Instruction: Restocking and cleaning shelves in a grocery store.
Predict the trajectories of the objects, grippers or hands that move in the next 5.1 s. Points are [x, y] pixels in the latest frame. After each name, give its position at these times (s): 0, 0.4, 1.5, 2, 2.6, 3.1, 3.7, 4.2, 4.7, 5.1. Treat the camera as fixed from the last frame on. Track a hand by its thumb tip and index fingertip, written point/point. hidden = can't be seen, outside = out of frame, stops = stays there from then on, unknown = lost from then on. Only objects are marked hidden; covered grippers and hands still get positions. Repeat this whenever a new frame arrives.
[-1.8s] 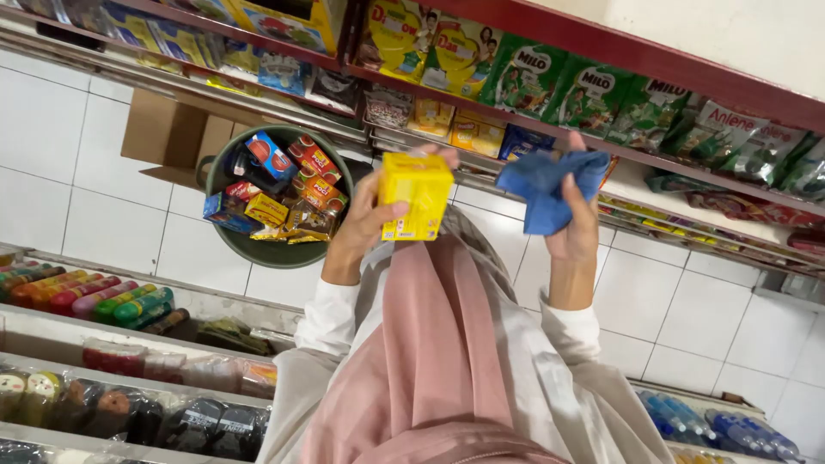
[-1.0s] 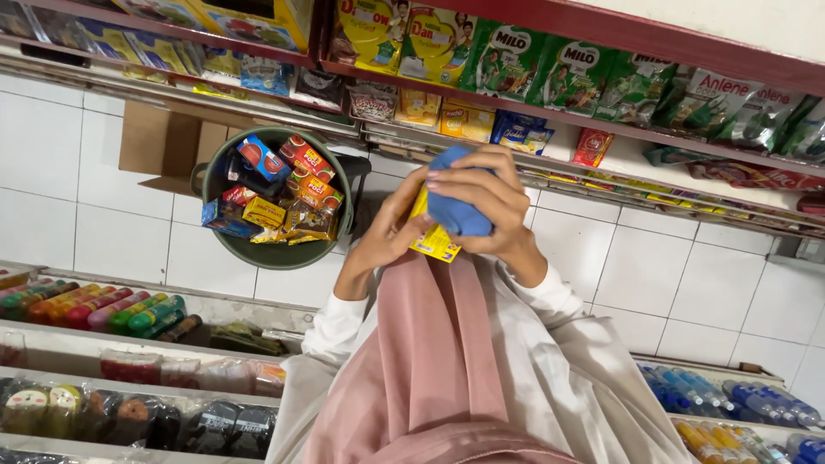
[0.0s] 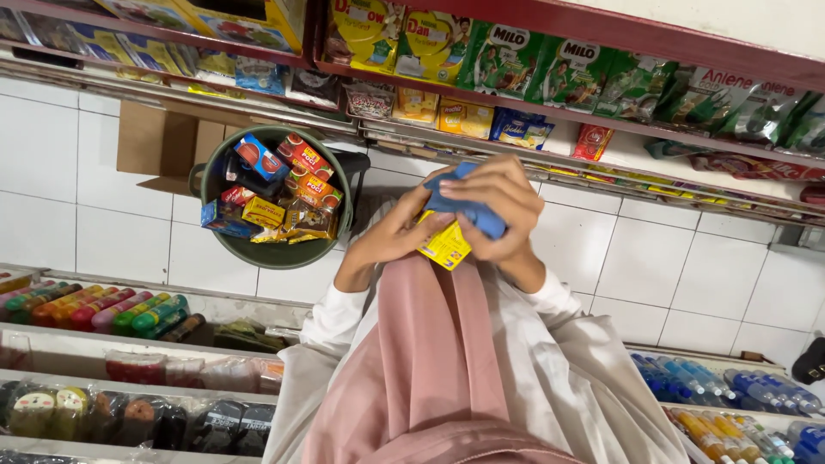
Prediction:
yellow Extra Joss box: [445, 236] [451, 223] [417, 177] [416, 172] [402, 157] [412, 175] [403, 158] [388, 166] [412, 181] [419, 183]
blue cleaning cloth: [467, 200] [468, 182] [452, 183] [457, 161] [475, 177] [453, 222] [430, 199] [517, 174] [436, 204] [491, 178]
left hand: [448, 218]/[454, 173] [449, 207]/[454, 187] [387, 157]/[405, 134] [386, 150]/[402, 130] [376, 164]/[373, 106] [397, 180]/[406, 131] [372, 152]/[394, 142] [348, 145]/[383, 127] [393, 175]/[420, 179] [392, 167]/[423, 158]
right hand: [463, 219]/[454, 185] [462, 189]/[454, 171] [439, 207]/[442, 163] [471, 175]/[464, 132] [474, 190]/[473, 175] [444, 225]/[437, 199] [424, 214]/[412, 184] [538, 167]/[536, 161] [421, 216]/[415, 194] [502, 181]/[481, 185]

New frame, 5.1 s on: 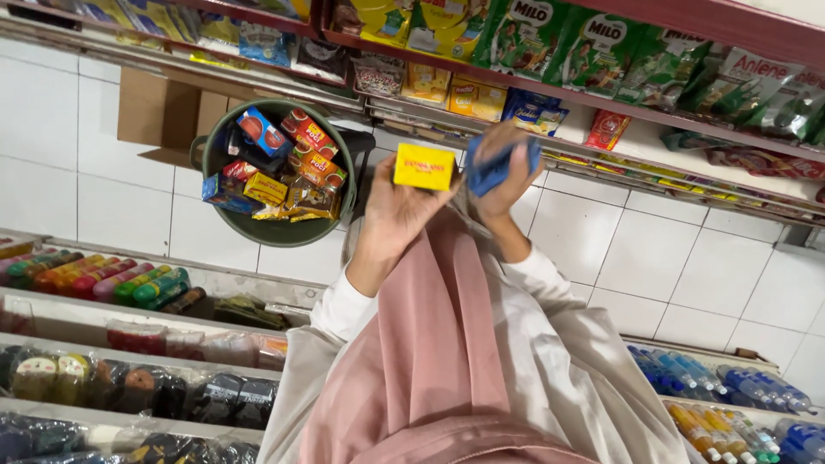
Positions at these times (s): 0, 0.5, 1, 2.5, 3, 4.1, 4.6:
yellow Extra Joss box: [424, 168] [442, 133] [422, 159] [453, 195] [477, 198] [208, 231] [215, 317]
blue cleaning cloth: [500, 164] [495, 145] [471, 173] [529, 152] [527, 182] hidden hidden
left hand: [397, 151]/[429, 142] [404, 141]/[425, 128] [470, 187]/[386, 130] [447, 208]/[456, 150] [485, 244]/[497, 170] [162, 270]/[182, 199] [192, 354]/[193, 307]
right hand: [511, 168]/[488, 171] [460, 148]/[473, 121] [468, 158]/[453, 148] [557, 154]/[544, 142] [535, 207]/[538, 152] unknown

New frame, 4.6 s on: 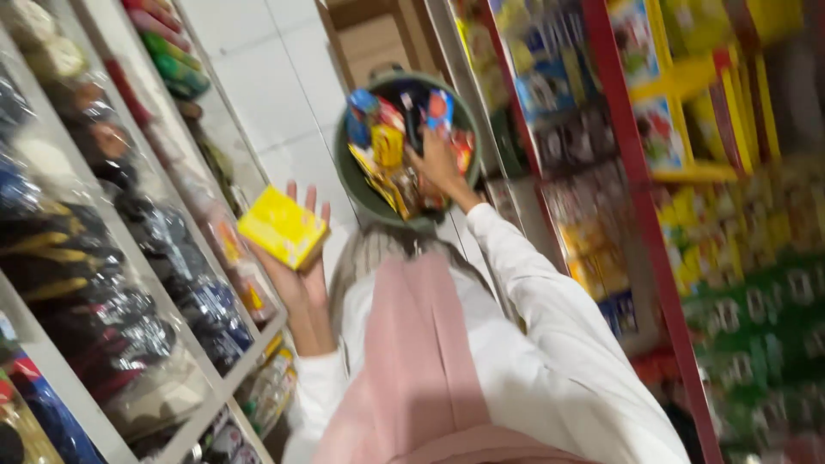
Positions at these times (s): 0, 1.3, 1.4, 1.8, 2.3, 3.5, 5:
yellow Extra Joss box: [282, 227] [356, 192] [372, 195] [408, 192] [420, 193] [207, 238] [636, 410]
black barcode scanner: [414, 122] [556, 209] [548, 232] [471, 286] [479, 294] [393, 166] [479, 317]
left hand: [241, 240]/[267, 193] [321, 189]/[340, 143] [343, 195]/[355, 145] [391, 204]/[393, 142] [402, 204]/[407, 145] [183, 243]/[181, 224] [573, 400]/[647, 342]
right hand: [409, 148]/[424, 125] [510, 234]/[521, 215] [506, 261]/[516, 240] [458, 321]/[465, 290] [461, 323]/[465, 298] [403, 194]/[409, 163] [593, 424]/[662, 425]

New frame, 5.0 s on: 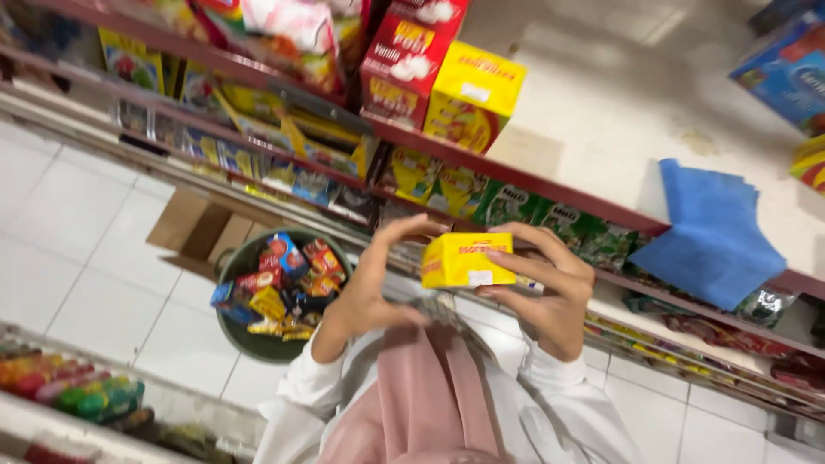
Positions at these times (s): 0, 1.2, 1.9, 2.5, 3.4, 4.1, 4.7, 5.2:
yellow Extra Joss box: [467, 260] [483, 168] [557, 100] [519, 79] [535, 62] [566, 72] stops
yellow Extra Joss box: [472, 97] [538, 63] [559, 27] [546, 34] [587, 19] stops
open yellow sachet carton: [811, 161] [811, 161] [811, 161] [811, 161] [811, 161] outside outside [571, 229]
left hand: [411, 292]/[433, 219] [517, 197]/[449, 191] [555, 158]/[557, 139] [530, 133]/[532, 106] [548, 138]/[562, 116] [587, 186]/[606, 182] [574, 206]/[587, 189] [575, 279]/[564, 193]
right hand: [472, 298]/[484, 252] [562, 111]/[605, 26] [597, 130]/outside [585, 97]/[597, 9] [593, 108]/[675, 5] outside outside [608, 270]/[600, 242]

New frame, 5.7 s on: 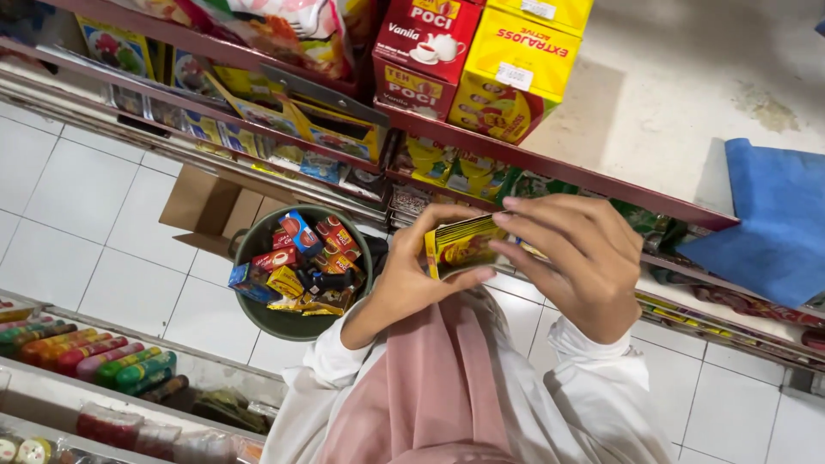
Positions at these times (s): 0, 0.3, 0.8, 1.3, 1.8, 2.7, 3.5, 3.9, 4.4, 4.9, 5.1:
open yellow sachet carton: [464, 247] [455, 234] [457, 235] [464, 241] [456, 246] [398, 241] [423, 258] [415, 257] [446, 255] [491, 245] [499, 250]
stack of yellow sachets: [467, 242] [457, 234] [472, 257] [466, 276] [464, 296] [536, 257] [480, 240] [445, 239] [440, 215] [469, 205] [480, 207]
yellow drink sachet: hidden hidden hidden hidden hidden hidden hidden [482, 217] [468, 229] [499, 230] [498, 236]
left hand: [490, 288]/[476, 215] [480, 261]/[466, 209] [473, 254]/[459, 195] [468, 256]/[473, 204] [463, 252]/[462, 210] [406, 282]/[449, 203] [406, 284]/[436, 238] [417, 284]/[422, 237] [456, 285]/[454, 257] [507, 275]/[496, 239] [513, 281]/[502, 243]
right hand: [492, 242]/[508, 207] [480, 243]/[490, 217] [492, 268]/[500, 259] [497, 274]/[479, 255] [494, 282]/[490, 280] [562, 252]/[575, 218] [504, 227]/[511, 213] [492, 216]/[493, 197] [497, 230]/[494, 215] [507, 232]/[500, 197] [526, 237]/[527, 198]

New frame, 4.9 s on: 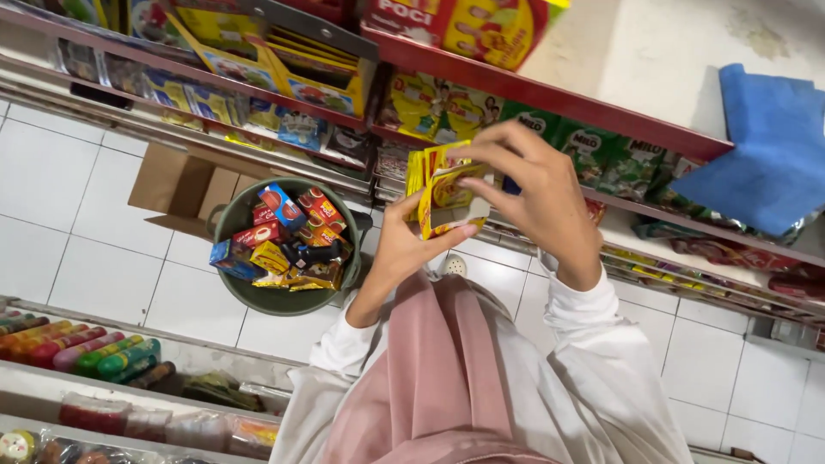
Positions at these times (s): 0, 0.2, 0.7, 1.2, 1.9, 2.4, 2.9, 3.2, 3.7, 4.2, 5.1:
open yellow sachet carton: [454, 204] [462, 208] [446, 230] [456, 216] [476, 225] [479, 279] [438, 208] [464, 220] [461, 223] [488, 289] [447, 214]
stack of yellow sachets: [429, 164] [440, 165] [431, 185] [440, 179] [450, 193] [455, 228] [438, 212] [429, 204] [425, 205] [455, 238] [415, 204]
yellow drink sachet: [456, 186] [460, 194] [446, 216] [454, 206] hidden hidden hidden hidden hidden hidden hidden
yellow drink sachet: hidden hidden [475, 188] [576, 192] [483, 216] [480, 272] [436, 195] [456, 212] hidden hidden hidden
yellow drink sachet: hidden hidden hidden hidden hidden [473, 226] [544, 165] [499, 197] [463, 214] [492, 295] [444, 201]
yellow drink sachet: hidden hidden hidden hidden hidden hidden hidden hidden hidden [483, 236] [544, 180]
left hand: [471, 235]/[460, 198] [477, 239]/[466, 202] [466, 263]/[459, 228] [467, 252]/[461, 221] [491, 255]/[481, 220] [480, 302]/[487, 249] [455, 246]/[453, 221] [472, 246]/[467, 223] [474, 254]/[467, 224] [479, 315]/[491, 261] [459, 246]/[459, 225]
right hand: [465, 188]/[456, 150] [484, 191]/[483, 149] [493, 177]/[498, 171] [592, 179]/[604, 164] [507, 209]/[493, 177] [490, 231]/[489, 198] [560, 172]/[573, 161] [525, 198]/[534, 182] [492, 208]/[474, 172] [497, 228]/[497, 213] [588, 176]/[600, 176]

